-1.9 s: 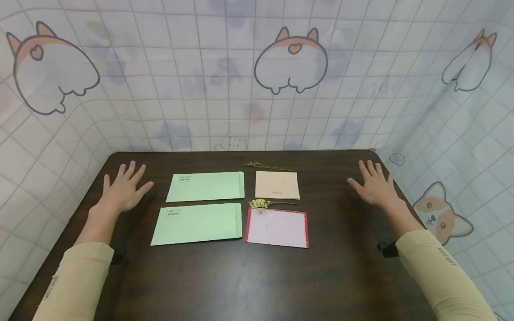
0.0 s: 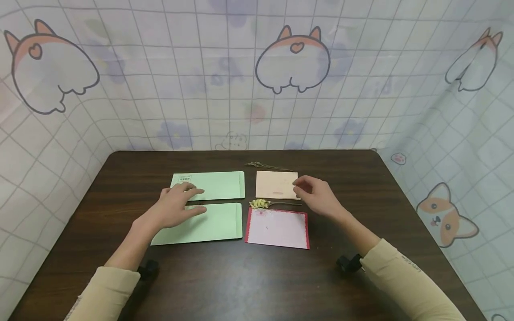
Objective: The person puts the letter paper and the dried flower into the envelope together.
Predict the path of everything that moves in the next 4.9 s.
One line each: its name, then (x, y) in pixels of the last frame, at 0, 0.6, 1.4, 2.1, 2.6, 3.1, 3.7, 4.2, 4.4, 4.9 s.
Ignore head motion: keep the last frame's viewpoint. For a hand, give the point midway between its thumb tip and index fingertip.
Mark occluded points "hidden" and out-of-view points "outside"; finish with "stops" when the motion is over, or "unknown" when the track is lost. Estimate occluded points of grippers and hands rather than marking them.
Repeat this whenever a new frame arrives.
left hand: (206, 198) (225, 215) (222, 221) (222, 221) (220, 219) (218, 221) stops
right hand: (292, 186) (260, 202) (243, 205) (238, 211) (235, 210) (242, 211) (273, 212) (293, 211) (295, 211) (299, 215)

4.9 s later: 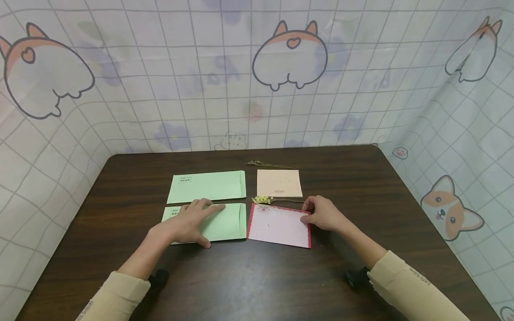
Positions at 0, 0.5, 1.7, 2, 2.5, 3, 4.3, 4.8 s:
pink letter paper with red border: (279, 226) (281, 224) (269, 224) (262, 222) (257, 221) (255, 221) (247, 223) (245, 222)
right hand: (300, 213) (302, 207) (290, 206) (284, 204) (277, 203) (274, 202) (255, 206) (251, 204)

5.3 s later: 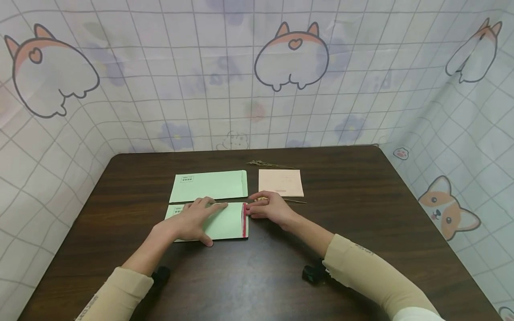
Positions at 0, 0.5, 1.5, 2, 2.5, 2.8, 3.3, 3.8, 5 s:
yellow dried flower sprig: (271, 199) (271, 199) (271, 199) (271, 199) (271, 199) (271, 200) (272, 200) (270, 201) (253, 213)
right hand: (249, 202) (246, 203) (276, 202) (292, 199) (297, 197) (297, 197) (298, 201) (297, 201) (280, 208)

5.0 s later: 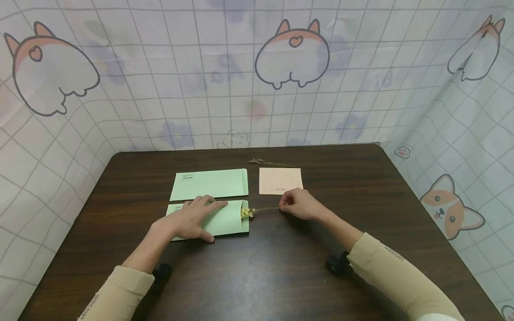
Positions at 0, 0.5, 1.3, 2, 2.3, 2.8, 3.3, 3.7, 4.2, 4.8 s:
right hand: (280, 207) (275, 207) (267, 209) (262, 210) (259, 210) (256, 209) (255, 208) stops

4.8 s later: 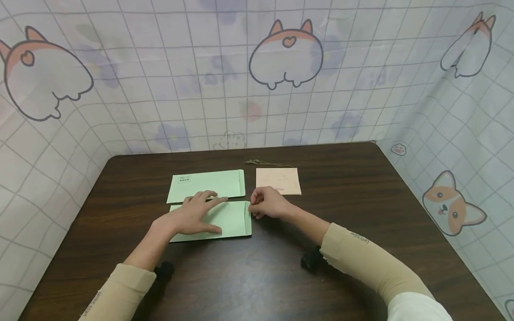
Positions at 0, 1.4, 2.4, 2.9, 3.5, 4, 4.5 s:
left hand: (226, 212) (220, 185) stops
right hand: (251, 205) (240, 180) (239, 181) (245, 184) (281, 173) (293, 169) (292, 172)

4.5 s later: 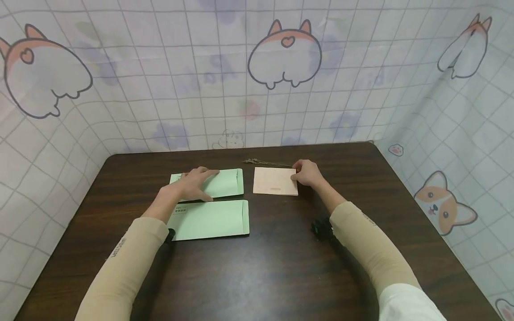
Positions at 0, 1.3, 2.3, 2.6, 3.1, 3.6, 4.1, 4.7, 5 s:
peach letter paper: (275, 181) (274, 173) (261, 180) (260, 181) (256, 181) (251, 181) (249, 181) stops
right hand: (291, 172) (293, 163) (279, 168) (277, 169) (272, 168) (267, 170) (260, 171) (256, 171) (253, 171)

